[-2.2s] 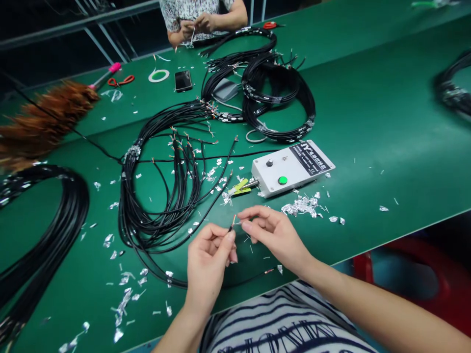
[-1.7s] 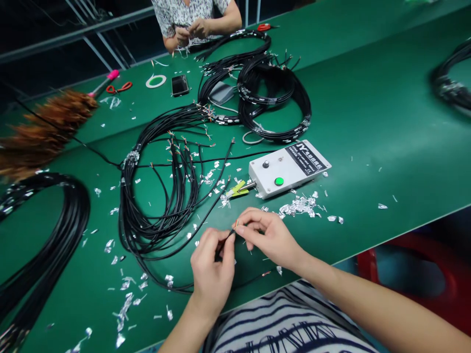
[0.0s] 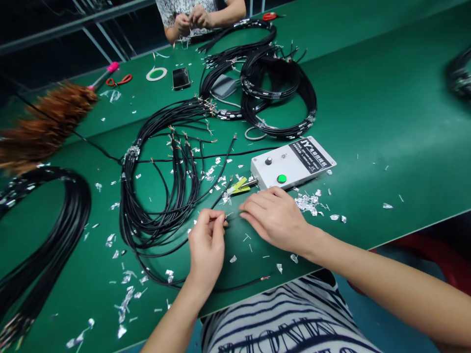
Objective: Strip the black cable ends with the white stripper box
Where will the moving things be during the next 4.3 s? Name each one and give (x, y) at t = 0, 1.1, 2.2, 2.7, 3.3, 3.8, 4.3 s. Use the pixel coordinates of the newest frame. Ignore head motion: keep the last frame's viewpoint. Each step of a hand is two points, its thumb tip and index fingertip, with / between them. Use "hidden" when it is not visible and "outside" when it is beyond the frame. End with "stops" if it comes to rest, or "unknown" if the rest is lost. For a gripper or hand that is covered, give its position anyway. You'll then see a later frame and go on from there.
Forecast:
single black cable: (173, 284) (169, 251) (169, 251) (169, 250) (140, 252) hidden hidden
single black cable: (232, 288) (232, 288) (232, 288) (232, 288) (204, 308) (227, 257) (178, 273)
left hand: (224, 216)/(226, 220) (221, 195)/(221, 199) (223, 191)/(225, 195) (220, 193)/(222, 197) (182, 183)/(175, 170) (224, 217)/(221, 202) (249, 225)/(251, 227)
right hand: (239, 212)/(239, 212) (244, 178)/(246, 188) (249, 182)/(247, 180) (296, 190)/(290, 198) (247, 316)/(253, 295) (247, 235)/(247, 234) (256, 221)/(253, 214)

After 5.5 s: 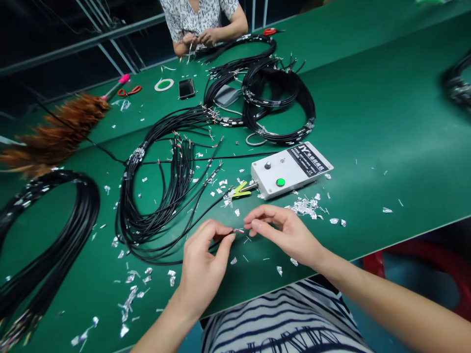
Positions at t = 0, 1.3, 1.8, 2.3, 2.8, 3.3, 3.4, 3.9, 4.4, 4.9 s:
single black cable: (166, 263) (172, 259) (172, 261) (176, 256) (176, 262) (172, 263) (173, 261) (164, 260) (166, 252) (168, 250)
left hand: (230, 232)/(232, 241) (242, 236)/(237, 242) (238, 235)/(236, 240) (248, 246)/(253, 235) (242, 227)/(244, 232) (235, 223)/(232, 230) (235, 223)/(233, 230) (226, 213)/(227, 221) (227, 197)/(223, 201) (229, 196)/(225, 200)
right hand: (247, 223)/(244, 225) (241, 236)/(245, 242) (234, 238)/(239, 235) (247, 242)/(249, 244) (243, 235)/(247, 238) (246, 226)/(243, 223) (240, 229)/(242, 222) (242, 204)/(245, 204) (245, 184)/(248, 190) (245, 183)/(248, 190)

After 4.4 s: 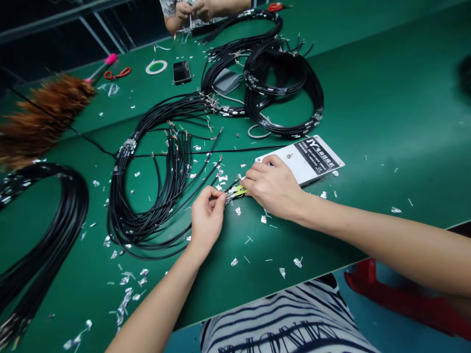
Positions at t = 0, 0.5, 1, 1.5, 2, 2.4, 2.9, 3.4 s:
single black cable: (162, 257) (164, 255) (163, 257) (160, 259) (147, 269) (143, 283) (147, 285) (153, 289)
left hand: (229, 195)/(224, 200) (231, 194)/(226, 199) (233, 194)/(226, 198) (233, 194)/(226, 198) (225, 199)/(217, 205) (235, 237)/(222, 225) (238, 245)/(228, 245) (226, 251)/(233, 254)
right hand: (248, 180)/(250, 188) (248, 180)/(251, 187) (249, 181)/(250, 187) (290, 183)/(282, 184) (299, 195)/(293, 201) (246, 231)/(240, 226) (235, 240)/(231, 248) (256, 225)/(252, 236)

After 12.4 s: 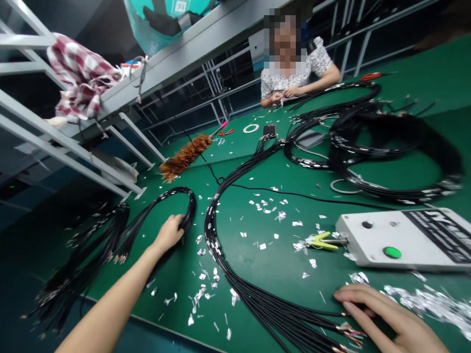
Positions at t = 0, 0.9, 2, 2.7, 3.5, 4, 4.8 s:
looped bundle of black cables: (188, 198) (197, 189) stops
single black cable: hidden hidden (251, 275) (254, 276) (250, 277) (242, 270) (243, 269)
left hand: (180, 229)/(186, 219) (334, 285)/(344, 294) (336, 272)/(319, 277) (333, 267)/(328, 269) (319, 274)/(325, 286) (304, 237)/(297, 242) (310, 237)/(303, 240)
right hand: (346, 306)/(335, 296) (351, 331)/(330, 326) (331, 270)/(322, 269) (323, 268)/(324, 274) (327, 273)/(331, 283) (326, 231)/(328, 239) (326, 233)/(329, 241)

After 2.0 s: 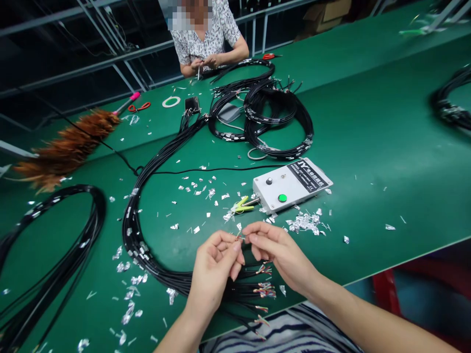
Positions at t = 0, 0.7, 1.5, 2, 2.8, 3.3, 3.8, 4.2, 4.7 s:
single black cable: (180, 275) (184, 273) (184, 274) (172, 273) (175, 271) (176, 272) (169, 273) (168, 248) (171, 244)
left hand: (247, 238)/(239, 245) (247, 233)/(245, 235) (241, 241)/(246, 250) (227, 213)/(223, 219) (233, 210)/(228, 215) (233, 210)/(228, 214) (223, 212)/(218, 212) (173, 187)/(168, 190) (171, 195)/(162, 190)
right hand: (245, 237)/(241, 237) (240, 237)/(243, 240) (247, 237)/(251, 243) (246, 200)/(248, 206) (246, 202)/(249, 207) (299, 203)/(290, 205) (294, 219)/(285, 224) (280, 252)/(271, 253) (277, 253)/(267, 255)

